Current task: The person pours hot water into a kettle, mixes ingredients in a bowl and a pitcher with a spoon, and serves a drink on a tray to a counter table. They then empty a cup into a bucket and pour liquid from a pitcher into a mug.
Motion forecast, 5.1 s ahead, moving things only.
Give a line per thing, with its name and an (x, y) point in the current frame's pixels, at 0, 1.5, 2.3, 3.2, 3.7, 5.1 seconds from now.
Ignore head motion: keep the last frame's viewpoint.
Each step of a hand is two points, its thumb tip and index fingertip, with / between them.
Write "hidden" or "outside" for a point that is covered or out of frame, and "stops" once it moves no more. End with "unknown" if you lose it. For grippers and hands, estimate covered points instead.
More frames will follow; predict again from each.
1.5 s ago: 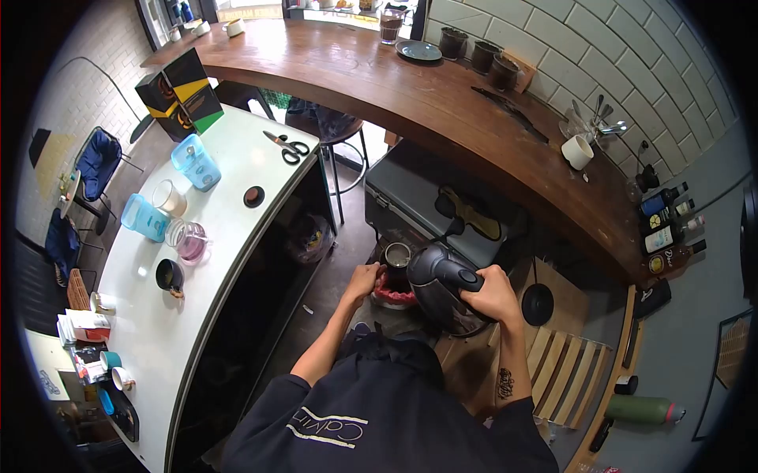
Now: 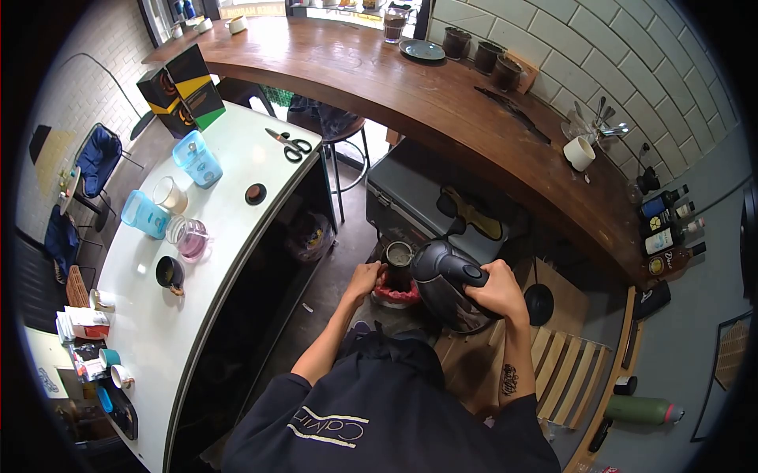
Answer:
black and steel electric kettle: (451, 285) (454, 300) (457, 294) (454, 281) (462, 279) (516, 276)
small black gooseneck kettle with wooden handle: (398, 260) (401, 270) (402, 266) (402, 262) (411, 261) (455, 266)
left hand: (379, 259)/(385, 277) (382, 270)/(390, 279) (383, 267)/(391, 276) (383, 262)/(389, 279) (391, 260)/(399, 275) (439, 268)/(440, 286)
right hand: (470, 288)/(475, 285) (472, 301)/(477, 294) (474, 294)/(479, 287) (467, 287)/(471, 280) (475, 284)/(479, 275) (523, 291)/(526, 288)

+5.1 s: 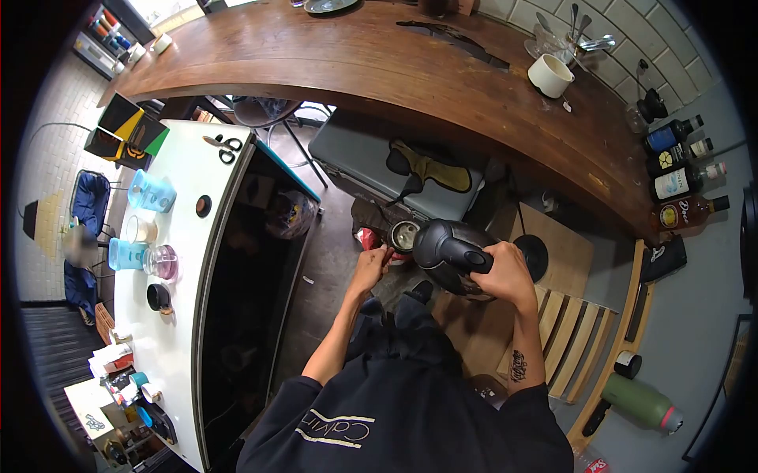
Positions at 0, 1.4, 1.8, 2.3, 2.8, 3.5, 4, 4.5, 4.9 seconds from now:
black and steel electric kettle: (455, 257) (537, 259) (556, 256) (549, 262) (548, 263) (515, 281) hidden hidden hidden
small black gooseneck kettle with wooden handle: (405, 236) (432, 235) (434, 237) (436, 241) (415, 241) (274, 247) (196, 234) (177, 216) (179, 211)
round black kettle lid with wooden knob: (203, 206) (203, 206) (203, 206) (203, 206) (203, 206) (203, 206) (203, 206) (204, 202) (202, 181)
left hand: (385, 243)/(392, 261) (409, 239)/(410, 259) (411, 241)/(412, 261) (413, 245)/(414, 263) (392, 248)/(395, 267) (260, 261)/(273, 279) (192, 252)/(206, 264) (177, 237)/(187, 243) (179, 231)/(189, 234)
right hand: (477, 269)/(483, 262) (540, 285)/(539, 292) (553, 280)/(552, 282) (546, 287)/(540, 293) (549, 289)/(571, 297) (409, 213)/(412, 206) (235, 208)/(230, 202) (208, 209)/(200, 195) (204, 186)/(202, 171)

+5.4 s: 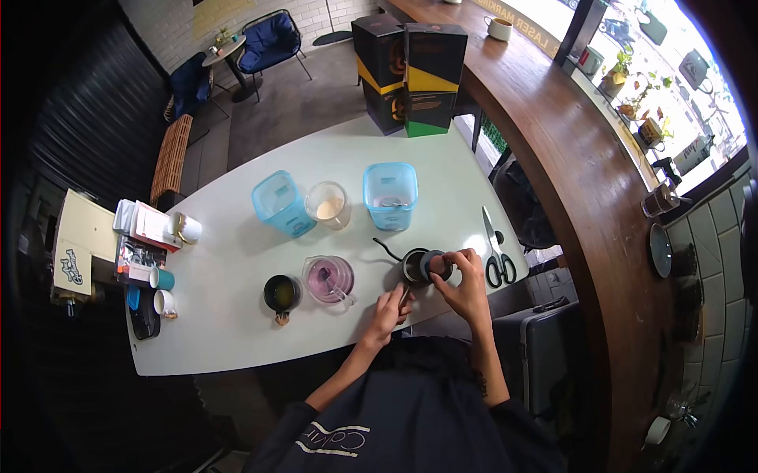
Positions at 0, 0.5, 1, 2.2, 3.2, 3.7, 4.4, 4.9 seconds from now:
small black gooseneck kettle with wooden handle: (417, 267) (416, 267) (415, 268) (415, 268) (415, 268) (416, 268) (422, 268) (416, 284)
round black kettle lid with wooden knob: (435, 266) (421, 264) (419, 265) (417, 264) (418, 264) (422, 263) (433, 264) (430, 280)
glass pitcher of purple mixture: (328, 279) (328, 279) (328, 279) (329, 278) (329, 277) (336, 262) (331, 266) (331, 266)
black cup of green mixture: (282, 293) (282, 293) (282, 293) (282, 293) (282, 293) (282, 293) (285, 291) (308, 306)
left hand: (399, 283)/(412, 299) (394, 284)/(413, 299) (351, 318)/(359, 304) (328, 277)/(309, 254) (327, 273)/(309, 256) (339, 257)/(320, 241) (300, 298)/(273, 265) (313, 322)/(304, 286)
right hand: (436, 277)/(447, 256) (423, 275)/(429, 255) (423, 277)/(426, 254) (426, 276)/(426, 252) (399, 289)/(424, 269) (403, 302)/(428, 253) (429, 297)/(439, 253) (425, 313)/(435, 271)

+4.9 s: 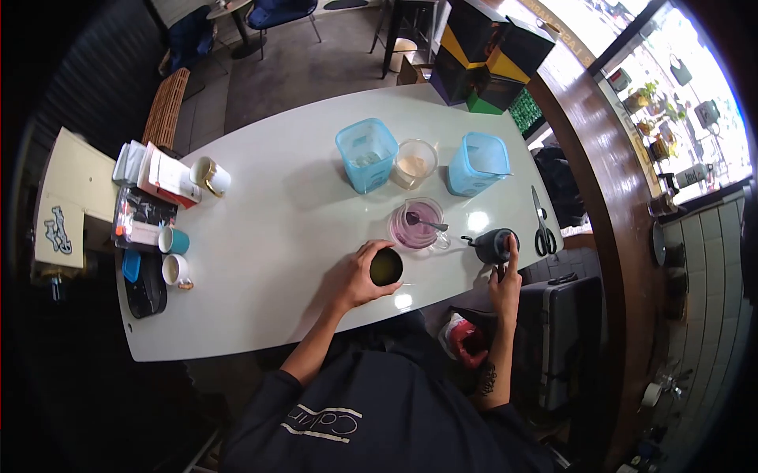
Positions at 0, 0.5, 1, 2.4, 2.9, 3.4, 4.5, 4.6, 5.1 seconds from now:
small black gooseneck kettle with wooden handle: (494, 247) (479, 269) (454, 275) hidden (459, 273) (460, 273) (448, 274) (447, 275) (460, 275)
round black kettle lid with wooden knob: (506, 244) (490, 268) (463, 274) hidden (463, 269) (465, 270) (461, 271) (460, 271) (473, 272)
right hand: (498, 274)/(516, 235) (478, 295)/(501, 260) (451, 302)/(473, 270) unknown

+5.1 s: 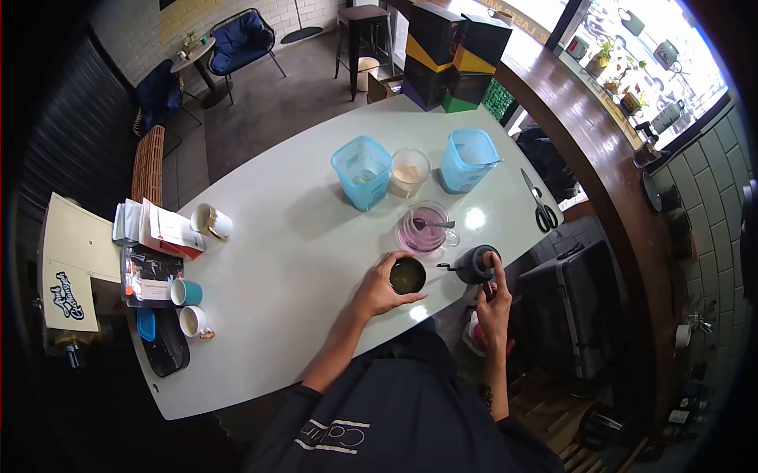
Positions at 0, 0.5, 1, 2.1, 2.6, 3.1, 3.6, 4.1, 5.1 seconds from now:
small black gooseneck kettle with wooden handle: (476, 266) (498, 245) (494, 227) stops
round black kettle lid with wooden knob: (487, 260) (509, 239) (504, 220) stops
black cup of green mixture: (407, 276) (407, 276) (406, 276) (374, 263) stops
metal spoon: (434, 225) (434, 225) (434, 225) (408, 228) (408, 219) (364, 256) (358, 253) (357, 257) (361, 263)
left hand: (421, 296)/(408, 254) (423, 296)/(408, 255) (421, 296)/(407, 256) (394, 276)/(370, 240) stops
right hand: (482, 291)/(494, 256) (503, 269)/(516, 232) (498, 246)/(513, 213) (433, 221)/(433, 219) (456, 220)/(454, 214) (409, 256)/(407, 251) (388, 257)/(386, 253) (393, 256)/(392, 252) (391, 266)/(390, 262)

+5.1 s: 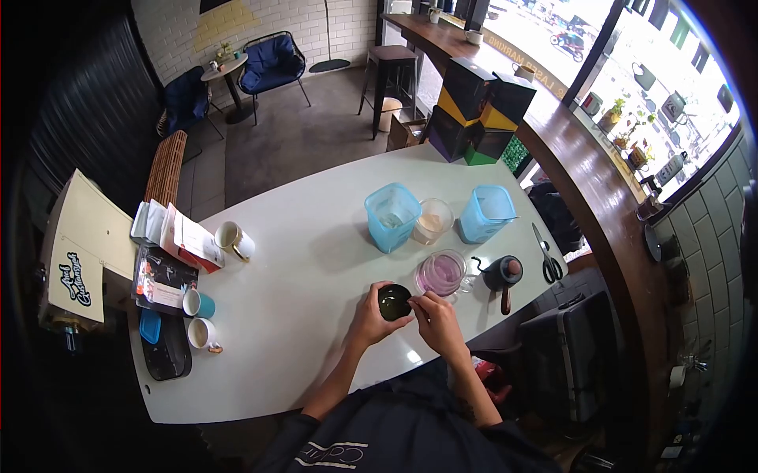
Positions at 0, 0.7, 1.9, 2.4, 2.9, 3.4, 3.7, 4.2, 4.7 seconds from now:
right hand: (412, 306)/(411, 302) (414, 302)/(413, 299) (422, 300)/(419, 297) (416, 304)/(413, 300) (411, 306)/(409, 300) (417, 299)/(415, 296) stops

